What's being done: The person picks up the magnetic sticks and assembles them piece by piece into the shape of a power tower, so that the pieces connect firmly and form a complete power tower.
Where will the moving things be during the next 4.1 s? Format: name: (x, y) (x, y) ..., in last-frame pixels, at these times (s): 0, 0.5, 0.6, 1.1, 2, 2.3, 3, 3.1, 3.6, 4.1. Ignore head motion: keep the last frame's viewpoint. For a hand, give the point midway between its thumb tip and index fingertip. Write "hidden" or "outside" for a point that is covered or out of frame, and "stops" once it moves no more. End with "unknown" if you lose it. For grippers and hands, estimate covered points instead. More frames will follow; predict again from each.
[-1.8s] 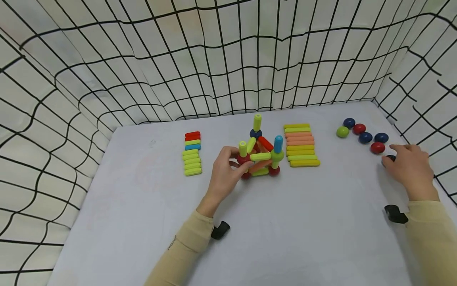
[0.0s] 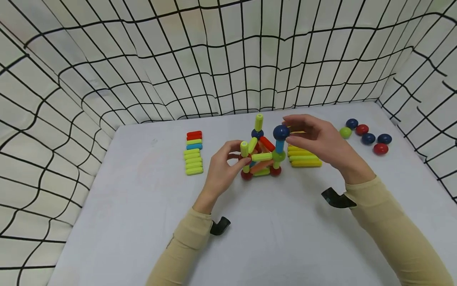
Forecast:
magnetic stick-and-ball tower: (261, 155) (252, 156) (250, 156) (246, 155) (246, 156) (245, 156) (250, 156) (251, 155) (250, 154) (243, 153)
short blue magnetic stick: (279, 146) (268, 153) (263, 154) (255, 154) (255, 154) (255, 154) (250, 157) stops
dark blue magnetic ball: (281, 133) (269, 140) (263, 140) (254, 140) (254, 141) (254, 141) (250, 144) stops
red magnetic ball: (381, 149) (381, 149) (381, 149) (381, 147) (314, 128) (277, 113) (266, 119) (266, 120) (267, 120) (254, 116)
left hand: (239, 151) (227, 147) (224, 145) (220, 142) (223, 142) (222, 142) (226, 140) (227, 140) (226, 139) (221, 148)
right hand: (279, 130) (355, 125) (363, 132) (364, 145) (302, 127) (268, 113) (256, 118) (256, 120) (279, 115) (328, 132)

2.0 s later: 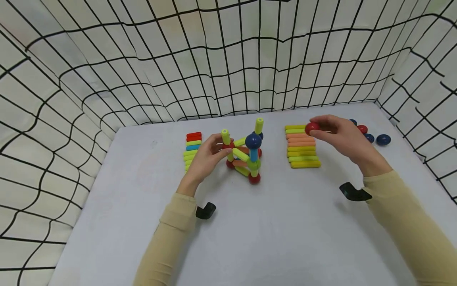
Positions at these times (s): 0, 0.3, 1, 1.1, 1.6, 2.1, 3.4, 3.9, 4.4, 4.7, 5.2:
magnetic stick-and-ball tower: (245, 156) (244, 157) (249, 156) (250, 156) (249, 155) (242, 154) (260, 147) (259, 149) stops
short blue magnetic stick: (253, 155) (253, 155) (249, 158) (249, 158) (247, 157) (247, 157) (276, 127) (275, 125) (274, 123) (269, 125) (267, 125)
dark blue magnetic ball: (253, 141) (253, 141) (249, 144) (248, 145) (246, 144) (246, 144) (276, 115) (278, 114) (274, 113) (270, 112) (268, 112)
red magnetic ball: (312, 129) (276, 114) (264, 120) (265, 121) (265, 121) (253, 117) (245, 109) (245, 113) (241, 117) (238, 120) (238, 122)
lime green magnetic ball: (344, 133) (344, 133) (344, 133) (344, 133) (344, 133) (342, 133) (301, 138) (262, 139) (265, 140) (268, 139) (270, 139)
left hand: (222, 143) (221, 143) (225, 141) (226, 141) (226, 140) (220, 149) (241, 158) (231, 134) (234, 136) (231, 140) (205, 158)
right hand: (301, 128) (267, 114) (255, 119) (255, 121) (278, 116) (327, 133) (290, 137) (254, 139) (258, 143) (257, 157) (258, 161)

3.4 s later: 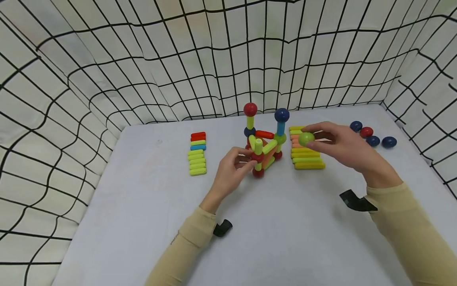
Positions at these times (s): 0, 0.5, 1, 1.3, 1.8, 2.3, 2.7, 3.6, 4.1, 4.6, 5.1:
red magnetic ball: (250, 110) (250, 113) (246, 117) (243, 120) (243, 123) stops
lime green magnetic ball: (306, 139) (268, 139) (270, 140) (273, 139) stops
short lime magnetic stick: (198, 172) (198, 172) (198, 172) (198, 172) (202, 171) (206, 171) (246, 149) (257, 133) stops
short lime magnetic stick: (197, 166) (197, 166) (197, 166) (197, 166) (197, 166) (197, 166) (197, 166) (197, 166) (197, 166) (203, 164) (207, 162)
left hand: (245, 158) (235, 134) (238, 136) (236, 140) (210, 158) (198, 172) (236, 147) (248, 135) (246, 137) (205, 159) (198, 161)
right hand: (295, 138) (259, 139) (262, 143) (262, 158) (262, 162) stops

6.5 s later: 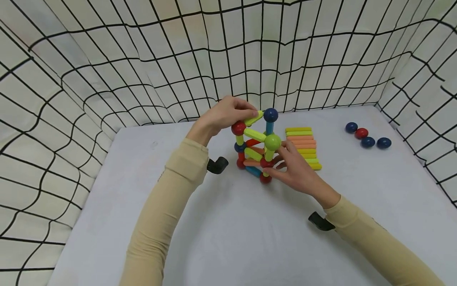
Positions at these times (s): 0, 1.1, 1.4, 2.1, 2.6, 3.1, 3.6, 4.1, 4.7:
short blue magnetic stick: (269, 128) (269, 127) (264, 128) (249, 132) stops
dark blue magnetic ball: (271, 115) (270, 115) (265, 115) (247, 119) stops
red magnetic ball: (239, 128) (238, 129) (236, 133) (238, 148) stops
short lime magnetic stick: (254, 118) (255, 121) (251, 124) (243, 132) stops
short lime magnetic stick: (194, 163) (194, 163) (194, 163) (194, 163) (203, 167) (217, 144) (219, 133) (235, 105) (259, 120)
left hand: (248, 115) (234, 135) (231, 144) (195, 156) (196, 164) (212, 141) (213, 129) (226, 100) (250, 111)
right hand: (256, 163) (257, 175) (259, 178) (262, 173) stops

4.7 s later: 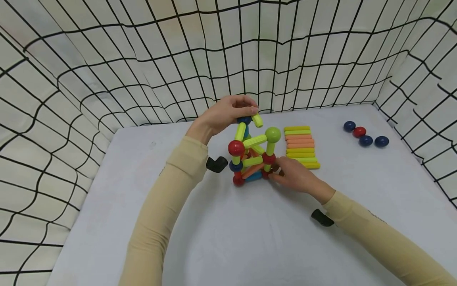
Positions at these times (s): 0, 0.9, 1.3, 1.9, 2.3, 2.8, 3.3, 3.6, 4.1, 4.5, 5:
magnetic stick-and-ball tower: (252, 153) (252, 153) (253, 153) (253, 153) (253, 153) (252, 153) (253, 153) (253, 153) (252, 153) (252, 152) (245, 139)
short blue magnetic stick: (247, 132) (247, 132) (247, 132) (247, 132) (247, 132) (247, 132) (250, 131) (254, 131) (254, 131) (253, 131) (238, 123)
dark blue magnetic ball: (244, 120) (244, 120) (244, 120) (244, 120) (244, 120) (244, 120) (248, 118) (255, 118) (255, 118) (255, 118) (236, 108)
red magnetic ball: (236, 148) (236, 148) (236, 148) (236, 148) (236, 148) (236, 148) (235, 147) (232, 142) (232, 141) (233, 142) (229, 135)
lime green magnetic ball: (273, 134) (273, 134) (273, 134) (273, 134) (273, 134) (273, 134) (274, 140) (272, 145) (272, 145) (273, 144) (264, 123)
short lime magnetic stick: (254, 141) (254, 141) (254, 141) (254, 141) (254, 141) (254, 141) (255, 143) (252, 144) (252, 143) (253, 143) (247, 128)
short lime magnetic stick: (240, 132) (240, 132) (240, 132) (240, 132) (240, 132) (240, 132) (242, 131) (244, 130) (245, 129) (245, 129) (233, 119)
short lime magnetic stick: (256, 119) (259, 125) (258, 127) (258, 127) (258, 127) (258, 127) (261, 129) (264, 131) (263, 130) (264, 130) (249, 114)
long yellow magnetic stick: (310, 165) (310, 165) (310, 165) (310, 165) (299, 166) (300, 170) (280, 143) (260, 144) (259, 144) (259, 141) (248, 127)
long lime magnetic stick: (305, 160) (305, 160) (305, 160) (305, 160) (305, 160) (305, 160) (305, 160) (305, 160) (305, 160) (297, 161) (293, 162)
left hand: (248, 110) (247, 119) (246, 121) (229, 114) (225, 160) (235, 162) (233, 163) (232, 160) (232, 160) (233, 160) (229, 152)
right hand: (261, 172) (260, 171) (260, 171) (262, 172) (288, 168) (293, 170) (269, 140) (255, 138) (253, 141) (263, 158) (286, 165)

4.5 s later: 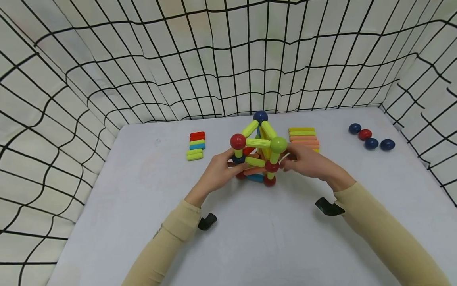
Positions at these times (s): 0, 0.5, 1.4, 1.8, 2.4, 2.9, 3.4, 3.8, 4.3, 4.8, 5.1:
magnetic stick-and-ball tower: (257, 152) (250, 139) (256, 146) (252, 145) (257, 139) (258, 140) (259, 140) (259, 140) (258, 141) (250, 141) (249, 141)
short blue magnetic stick: (258, 130) (244, 122) (238, 129) (235, 140) (247, 149) (252, 150) (255, 151) (256, 152) (254, 153) (233, 144) (232, 143)
dark blue magnetic ball: (261, 118) (242, 107) (239, 117) (234, 128) (248, 137) (254, 138) (256, 138) (257, 139) (254, 140) (230, 131) (230, 131)
red magnetic ball: (238, 141) (234, 134) (253, 144) (270, 139) (276, 118) (277, 116) (278, 115) (278, 115) (276, 117) (268, 126) (268, 127)
lime green magnetic ball: (278, 145) (270, 123) (275, 119) (263, 111) (242, 109) (242, 112) (242, 113) (241, 114) (240, 114) (245, 106) (245, 106)
short lime magnetic stick: (258, 143) (252, 128) (265, 130) (266, 123) (258, 114) (260, 113) (260, 115) (259, 115) stops
short lime magnetic stick: (250, 129) (238, 119) (245, 129) (251, 133) (262, 126) (266, 126) (267, 127) (268, 126) (266, 128) (249, 129) (249, 128)
short lime magnetic stick: (269, 130) (255, 114) (256, 118) (249, 119) (245, 121) (247, 123) (248, 125) (248, 126) (246, 126) (238, 117) (238, 117)
long yellow magnetic stick: (264, 141) (253, 127) (255, 129) hidden hidden hidden hidden hidden hidden hidden hidden
long lime magnetic stick: (303, 162) (300, 162) (303, 172) (291, 180) (277, 148) (270, 141) (268, 141) (268, 141) (267, 141) (253, 141) (253, 141)
left hand: (237, 159) (234, 151) (236, 142) (232, 149) (241, 157) (244, 160) (247, 162) (249, 161) (246, 160) (228, 151) (230, 150)
right hand: (268, 158) (290, 166) (292, 174) (274, 179) (265, 142) (261, 136) (260, 136) (260, 137) (263, 138) (294, 167) (296, 163)

